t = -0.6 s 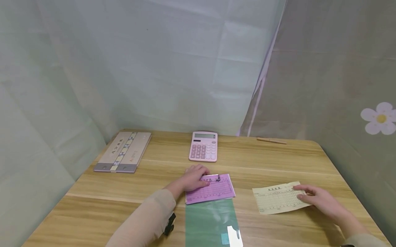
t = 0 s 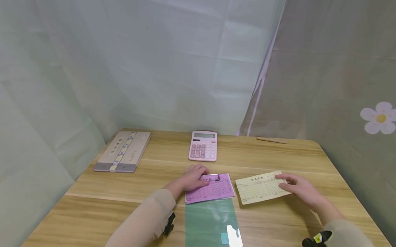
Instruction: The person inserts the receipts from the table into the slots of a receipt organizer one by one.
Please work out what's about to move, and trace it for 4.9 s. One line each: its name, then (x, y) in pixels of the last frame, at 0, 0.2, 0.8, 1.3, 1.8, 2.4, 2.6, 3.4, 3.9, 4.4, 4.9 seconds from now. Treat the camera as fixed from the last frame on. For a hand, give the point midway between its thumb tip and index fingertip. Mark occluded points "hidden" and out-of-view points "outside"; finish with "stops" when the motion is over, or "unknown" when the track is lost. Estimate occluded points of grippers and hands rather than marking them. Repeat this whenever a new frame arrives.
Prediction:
pale yellow paper receipt: (263, 188) (255, 188) (233, 194) (223, 196) (215, 197) (212, 198) (211, 198) (208, 196) stops
right hand: (271, 181) (263, 181) (240, 186) (230, 187) (221, 189) (216, 189) (216, 190) (214, 189) (213, 188) stops

